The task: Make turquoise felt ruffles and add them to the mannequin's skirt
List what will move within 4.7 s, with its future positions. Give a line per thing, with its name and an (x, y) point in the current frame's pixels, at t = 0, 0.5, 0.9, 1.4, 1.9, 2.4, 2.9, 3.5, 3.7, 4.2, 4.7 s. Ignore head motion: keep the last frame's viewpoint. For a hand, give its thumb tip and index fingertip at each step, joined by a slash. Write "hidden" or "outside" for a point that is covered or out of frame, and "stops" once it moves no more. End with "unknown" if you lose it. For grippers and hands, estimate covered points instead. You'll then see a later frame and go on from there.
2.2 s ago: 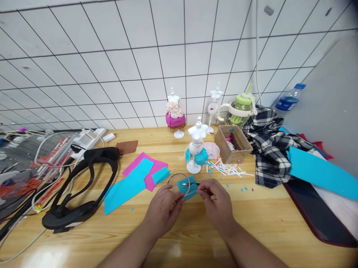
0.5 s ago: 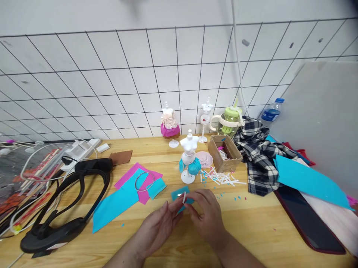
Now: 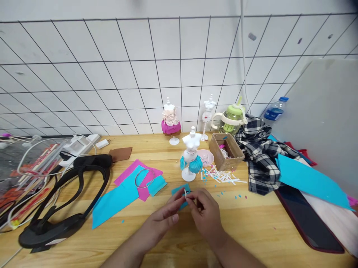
short white tape strip: (186, 194) (182, 198) (177, 204) (179, 205) (181, 198) (177, 204) (180, 199) (182, 199) (182, 199) (180, 204) (181, 203)
left hand: (178, 214)/(187, 199) (177, 203)/(181, 204) (176, 204)/(182, 201) (179, 205)/(184, 201) (181, 207)/(186, 199) (175, 206)/(181, 205) (178, 205)/(184, 199) (179, 206)/(184, 201) (181, 208)/(184, 203) stops
right hand: (189, 200)/(186, 201) (182, 208)/(174, 205) (182, 209)/(174, 202) (182, 206)/(178, 202) (184, 205)/(182, 205) (181, 209)/(179, 208) (183, 207)/(179, 204) (183, 205)/(180, 205) (183, 206)/(180, 206) stops

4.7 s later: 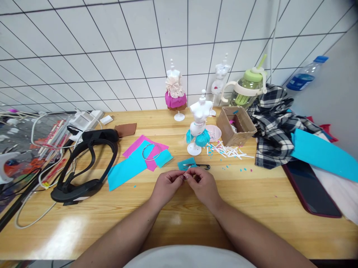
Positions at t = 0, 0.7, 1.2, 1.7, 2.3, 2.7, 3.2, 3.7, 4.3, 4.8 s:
short white tape strip: (185, 173) (189, 170) (219, 151) hidden hidden hidden hidden hidden hidden hidden
left hand: (185, 176)/(189, 174) (185, 175)/(187, 175) (177, 174)/(179, 176) (180, 173)/(182, 171) (182, 176)/(185, 174) (184, 175)/(187, 175) (184, 175)/(188, 175) (184, 176)/(186, 178) stops
right hand: (187, 175)/(185, 177) (191, 168)/(190, 172) (217, 153)/(223, 146) (188, 172)/(185, 165) (187, 173)/(183, 171) (189, 173)/(188, 173) (189, 173)/(185, 171) (194, 176)/(192, 176) (189, 181)/(185, 165) (192, 177)/(187, 175)

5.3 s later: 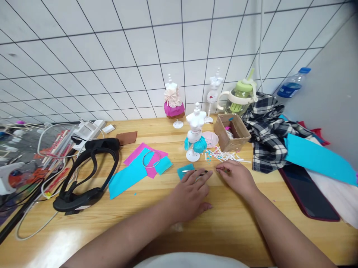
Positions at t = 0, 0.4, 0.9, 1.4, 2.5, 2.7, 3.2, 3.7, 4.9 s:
turquoise felt square: (185, 172) (185, 172) (185, 172) (185, 172) (186, 175) (186, 179) (185, 178) (186, 177) (176, 179)
black thread snips: (192, 171) (192, 171) (192, 171) (202, 168) (206, 169) stops
left hand: (211, 207)/(208, 194) (219, 197)/(213, 182) (212, 192)/(210, 182) (184, 192)/(188, 191) (185, 189)/(185, 182) (182, 184)/(184, 183) (182, 182)/(183, 175) (182, 178)/(185, 172) (181, 178)/(184, 183)
right hand: (218, 170)/(216, 170) (218, 171)/(215, 171) (224, 166)/(222, 162) (207, 175)/(202, 170) (189, 184)/(189, 186) (189, 187)/(186, 182) (192, 184)/(187, 173) (193, 177)/(188, 170) (187, 180)/(187, 171)

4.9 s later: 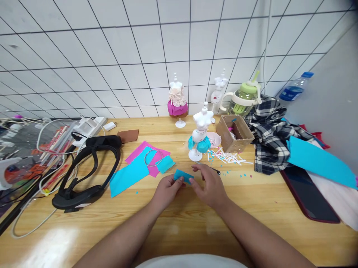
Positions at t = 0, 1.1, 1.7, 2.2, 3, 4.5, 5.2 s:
turquoise felt square: (183, 177) (185, 175) (191, 182) (186, 175) (179, 163) (181, 164) (185, 168)
black thread snips: (210, 169) (210, 169) (210, 169) (207, 167) (193, 175) (189, 179) (191, 179)
left hand: (184, 177)/(187, 182) (191, 182)/(191, 182) (194, 192)/(195, 189) (189, 181)/(185, 185) (183, 167)/(181, 173) (183, 168)/(182, 175) (187, 172)/(186, 176)
right hand: (191, 179)/(190, 170) (191, 177)/(191, 178) (192, 178)/(192, 180) (202, 170)/(203, 166) (192, 179)/(189, 180) (189, 182)/(188, 185) (193, 181)/(193, 186)

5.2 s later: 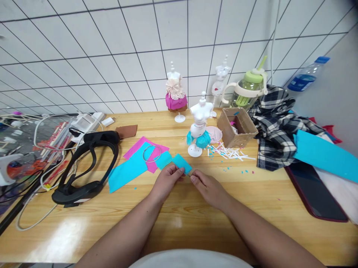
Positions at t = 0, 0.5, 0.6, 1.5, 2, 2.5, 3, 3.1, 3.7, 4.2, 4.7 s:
black thread snips: (189, 176) (195, 176) (196, 176) (205, 175) (214, 158) (219, 161) (185, 182) (174, 168) (201, 168) (200, 174) (194, 178)
white tape roll: hidden hidden hidden (217, 148) (215, 148) (221, 148) (179, 171) (170, 158) (148, 150) stops
left hand: (185, 169)/(184, 172) (186, 170)/(185, 173) (186, 170)/(186, 173) (180, 164)/(179, 168) (180, 165)/(179, 169) (182, 167)/(180, 172) (193, 186)/(195, 187) (192, 184)/(193, 187) (183, 165)/(182, 171) (186, 168)/(186, 170) (189, 172)/(190, 172)
right hand: (191, 177)/(191, 183) (191, 177)/(190, 182) (191, 177)/(190, 182) (202, 178)/(200, 175) (222, 160)/(218, 160) (221, 163)/(220, 160) (194, 181)/(190, 178) (183, 166)/(178, 162) (190, 171)/(189, 168) (200, 168)/(196, 179) (195, 175)/(197, 186)

